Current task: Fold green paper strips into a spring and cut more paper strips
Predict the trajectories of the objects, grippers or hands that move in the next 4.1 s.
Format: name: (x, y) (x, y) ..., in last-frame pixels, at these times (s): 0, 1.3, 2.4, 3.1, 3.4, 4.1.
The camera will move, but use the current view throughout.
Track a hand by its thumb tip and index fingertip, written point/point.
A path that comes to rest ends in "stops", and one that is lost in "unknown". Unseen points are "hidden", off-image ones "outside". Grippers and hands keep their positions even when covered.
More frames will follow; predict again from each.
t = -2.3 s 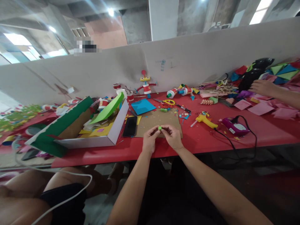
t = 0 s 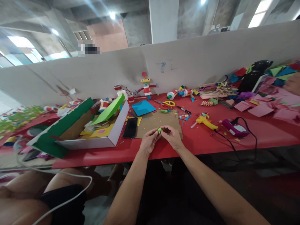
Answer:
green folded paper spring: (160, 131) (155, 130) stops
yellow hot glue gun: (205, 121) (205, 117) (169, 138) (170, 139) (170, 139) (199, 121)
right hand: (161, 132)/(160, 129) (206, 124)/(207, 120) (170, 145)/(170, 148) (170, 146)/(170, 145) (170, 146)/(169, 143) (200, 126)/(204, 122)

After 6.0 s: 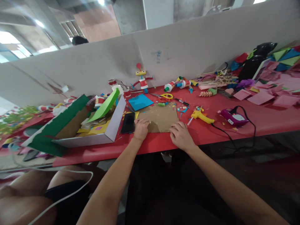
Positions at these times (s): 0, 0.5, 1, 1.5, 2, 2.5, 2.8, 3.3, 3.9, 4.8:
left hand: (147, 124)/(152, 123) (147, 124)/(153, 124) (147, 124)/(153, 124) (146, 124)/(153, 124) (147, 125)/(153, 125) (148, 125)/(153, 125) (148, 125)/(153, 124) (148, 125)/(151, 119) (139, 125)/(140, 118) (149, 124)/(152, 120)

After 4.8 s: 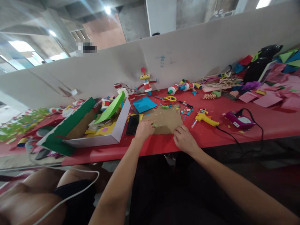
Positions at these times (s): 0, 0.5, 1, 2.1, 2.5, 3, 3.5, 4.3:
green folded paper spring: (154, 125) hidden hidden (155, 130) (163, 124) (161, 122) (162, 107) (163, 110)
left hand: (154, 126)/(157, 123) (157, 130)/(160, 126) (158, 131)/(160, 122) (134, 129)/(131, 122) (155, 128)/(154, 121) (162, 124)/(161, 118) (162, 111)/(161, 110) (161, 114)/(161, 105)
right hand: (176, 135)/(173, 134) (175, 135)/(173, 135) (175, 135)/(173, 136) (155, 133)/(156, 129) (163, 128)/(161, 122) (163, 127)/(159, 120) (167, 109)/(167, 106) (166, 112)/(163, 106)

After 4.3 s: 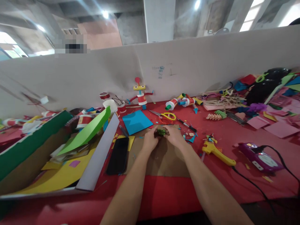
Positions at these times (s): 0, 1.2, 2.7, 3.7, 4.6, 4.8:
light green paper sheet: (88, 132) (88, 132) (88, 132) (88, 132) (140, 122) (141, 117)
left hand: (159, 138)/(159, 125) (156, 136)/(156, 131) (155, 134)/(159, 130) (127, 135)/(124, 128) (145, 139)/(147, 146) (133, 129)/(134, 127)
right hand: (165, 136)/(162, 127) (166, 135)/(165, 130) (166, 133)/(163, 129) (165, 156)/(161, 150) (164, 122)/(154, 124) (159, 129)/(158, 120)

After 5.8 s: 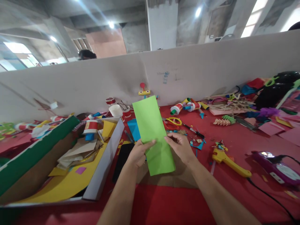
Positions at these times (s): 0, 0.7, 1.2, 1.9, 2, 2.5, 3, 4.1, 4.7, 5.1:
light green paper sheet: (154, 135) (145, 135) (129, 120) (126, 121) (140, 127) (104, 116) (146, 131) (128, 125) stops
scissors with yellow and red handles: (172, 121) (172, 121) (172, 121) (172, 121) (172, 121) (172, 121) (172, 121) (168, 113) (182, 186) (182, 184)
small blue paper strip: (143, 157) (143, 157) (143, 157) (143, 157) (142, 155) (141, 149) hidden (148, 124) stops
left hand: (156, 141)/(156, 137) (146, 134)/(145, 132) (137, 130)/(134, 127) (134, 131)/(132, 128) (138, 132)/(136, 130) (119, 138)/(119, 133) (144, 138)/(144, 135) (133, 131)/(130, 128) stops
right hand: (166, 137)/(164, 140) (161, 143)/(160, 145) (218, 158)/(215, 151) (222, 142)/(219, 138) (200, 140)/(196, 136) (146, 163)/(145, 160) (166, 136)/(161, 131) (170, 122)/(170, 115) (188, 177)/(177, 193) (188, 174)/(176, 187)

